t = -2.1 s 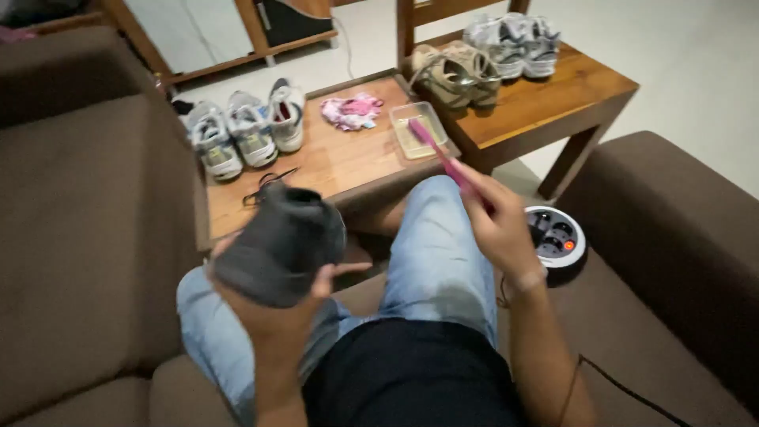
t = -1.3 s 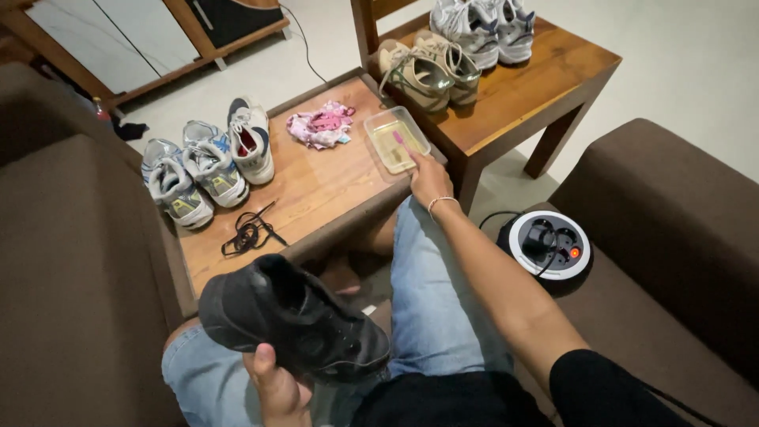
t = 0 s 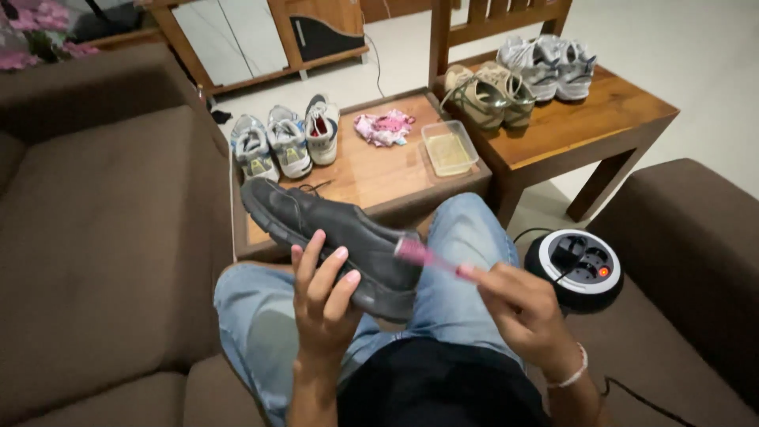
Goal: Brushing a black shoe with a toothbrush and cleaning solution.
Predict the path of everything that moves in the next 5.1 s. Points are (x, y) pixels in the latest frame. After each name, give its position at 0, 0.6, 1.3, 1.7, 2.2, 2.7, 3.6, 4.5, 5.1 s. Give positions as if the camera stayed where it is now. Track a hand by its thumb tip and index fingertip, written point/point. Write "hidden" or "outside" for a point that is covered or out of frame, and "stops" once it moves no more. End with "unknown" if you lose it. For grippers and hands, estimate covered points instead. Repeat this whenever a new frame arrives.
black leather shoe: (338, 247) (363, 262) (380, 274) (365, 274) (395, 301) (402, 296) (349, 279) (365, 270) (366, 280)
pink toothbrush: (448, 266) (449, 307) (459, 293) (438, 307) (445, 319) (469, 232) (471, 154) (434, 140) (412, 241)
left hand: (361, 281)/(355, 280) (372, 282)/(351, 279) (394, 293)/(344, 269) (381, 321)/(336, 258) (360, 264)/(375, 242) (375, 275)/(389, 233) (310, 243)/(332, 233) (332, 245)/(358, 239) (333, 251)/(342, 229)
right hand: (481, 288)/(462, 267) (481, 316)/(465, 299) (484, 304)/(474, 290) (475, 307)/(455, 298) (495, 308)/(464, 310) (504, 255)/(489, 230) (480, 170)/(469, 153) (448, 159)/(440, 146) (451, 250)/(424, 239)

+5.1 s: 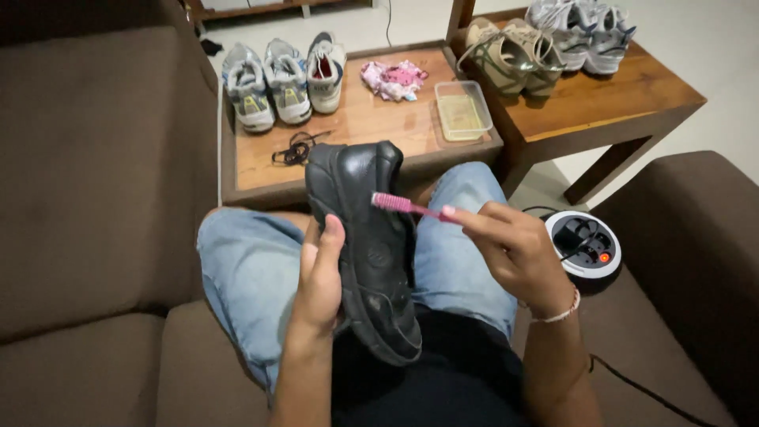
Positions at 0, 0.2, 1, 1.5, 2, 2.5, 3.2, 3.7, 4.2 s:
black leather shoe: (369, 249) (355, 258) (368, 260) (371, 245) (376, 243) (373, 241) (361, 176) (335, 186) (377, 182)
pink toothbrush: (427, 211) (421, 252) (435, 283) (426, 316) (431, 314) (436, 292) (371, 106) (329, 121) (382, 115)
left hand: (336, 214)/(346, 189) (315, 221)/(338, 193) (322, 209)/(364, 187) (328, 188)/(372, 178) (335, 193)/(370, 183) (328, 191)/(364, 178) (563, 353)/(545, 346) unknown
right hand: (468, 226)/(441, 211) (462, 249)/(431, 245) (478, 276)/(448, 276) (473, 293)/(446, 295) (477, 292)/(449, 291) (480, 290)/(455, 283) (361, 151)/(369, 162) (330, 166)/(349, 177) (372, 154)/(386, 167)

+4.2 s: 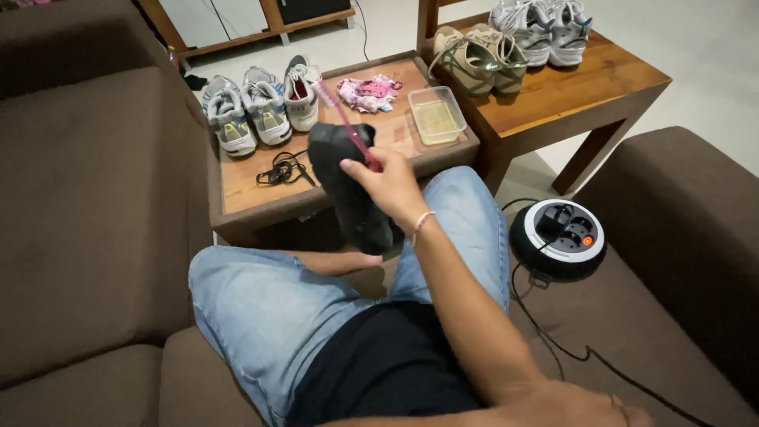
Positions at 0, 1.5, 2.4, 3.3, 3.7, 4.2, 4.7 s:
black leather shoe: (352, 190) (355, 229) (364, 233) (357, 247) (337, 246) (330, 246) (330, 243)
pink toothbrush: (349, 126) (412, 273) (424, 225) (413, 303) (412, 323) (420, 329) (421, 328)
left hand: outside (327, 237)/(358, 222) (336, 239)/(362, 210) (329, 244)/(357, 229) (303, 241)/(340, 227) (285, 243)/(324, 221) (290, 236)/(330, 215)
right hand: (344, 164)/(360, 175) (451, 263)/(425, 256) (464, 251)/(433, 238) (456, 286)/(423, 285) (457, 301)/(422, 300) stops

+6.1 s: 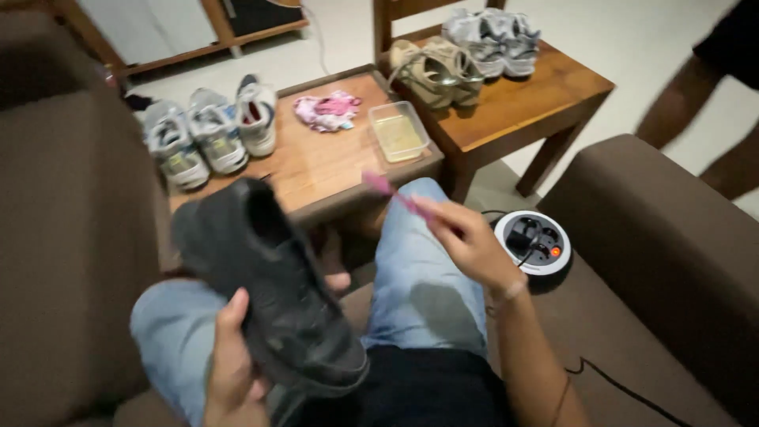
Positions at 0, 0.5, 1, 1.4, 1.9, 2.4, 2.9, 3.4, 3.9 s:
black leather shoe: (273, 288) (273, 266) (280, 236) (280, 207) (263, 162) (257, 147) (276, 167) (268, 172) (268, 166)
pink toothbrush: (406, 202) (412, 138) (414, 123) (352, 138) (297, 110) (289, 123) (311, 124) (404, 129) (400, 125)
left hand: (242, 293)/(295, 273) (262, 282)/(258, 262) (261, 244)/(266, 230) (257, 183)/(289, 194) (252, 131)/(250, 155) (238, 112)/(246, 139) (254, 153)/(267, 156) (243, 156)/(265, 169) (247, 158)/(267, 161)
right hand: (432, 224)/(416, 201) (419, 151)/(408, 135) (422, 141)/(414, 126) (376, 146)/(360, 135) (328, 121)/(310, 110) (318, 128)/(299, 122) (343, 136)/(323, 130) (412, 153)/(407, 131) (410, 153)/(402, 132)

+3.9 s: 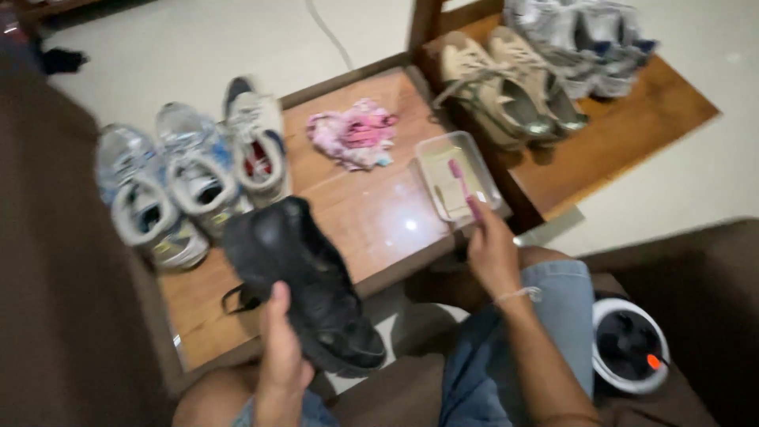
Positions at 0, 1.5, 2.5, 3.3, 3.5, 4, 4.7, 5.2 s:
black leather shoe: (305, 286) (306, 301) (298, 300) (324, 301) (322, 309) (316, 308) stops
pink toothbrush: (466, 191) (341, 295) (463, 201) (370, 265) (361, 308) (364, 333) (364, 313) (367, 325)
left hand: (278, 288)/(298, 268) (257, 276)/(301, 264) (261, 293)/(287, 277) (281, 287)/(302, 269) (271, 287)/(307, 265) (268, 283)/(322, 263) (273, 284)/(307, 260) (273, 288)/(319, 274)
right hand: (481, 233)/(470, 202) (388, 297)/(356, 299) (470, 229)/(468, 206) (413, 277)/(381, 262) (402, 295)/(371, 287) (398, 313)/(369, 308) (403, 305)/(374, 299) (409, 300)/(381, 300)

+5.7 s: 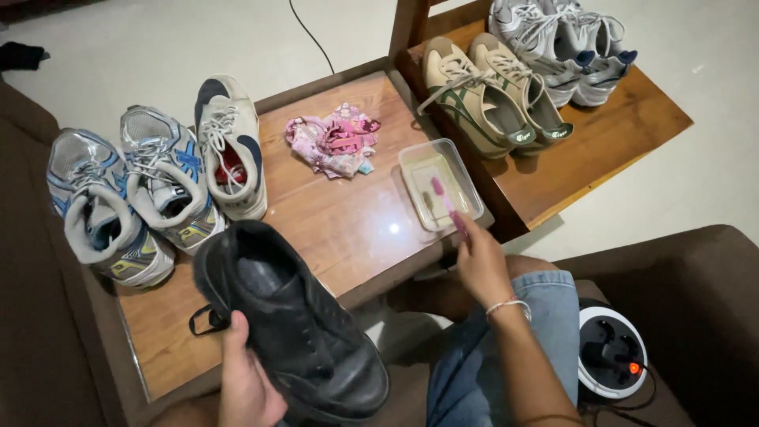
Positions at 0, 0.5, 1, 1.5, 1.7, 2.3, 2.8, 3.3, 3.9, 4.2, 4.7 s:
black leather shoe: (291, 323) (301, 335) (322, 340) (328, 347) (331, 348) (320, 357) (312, 350) (280, 343) (283, 341) (291, 350) (320, 356)
pink toothbrush: (451, 210) (407, 229) (345, 320) (356, 298) (358, 285) (359, 294) (351, 307) (452, 210) (454, 207) (407, 217) (350, 346)
left hand: (232, 314)/(270, 286) (264, 318)/(295, 300) (286, 315)/(323, 318) (295, 319)/(337, 318) (296, 331)/(316, 326) (290, 305)/(327, 302) (283, 302)/(321, 290) (292, 306)/(330, 303) (286, 310)/(324, 312) (273, 303)/(312, 303) (290, 306)/(320, 305)
right hand: (466, 242)/(453, 212) (432, 258)/(420, 233) (386, 317)/(359, 304) (395, 314)/(366, 297) (397, 302)/(369, 283) (402, 308)/(368, 298) (395, 317)/(359, 317) (465, 247)/(455, 213) (464, 243)/(455, 210) (433, 254)/(416, 226) (391, 324)/(361, 315)

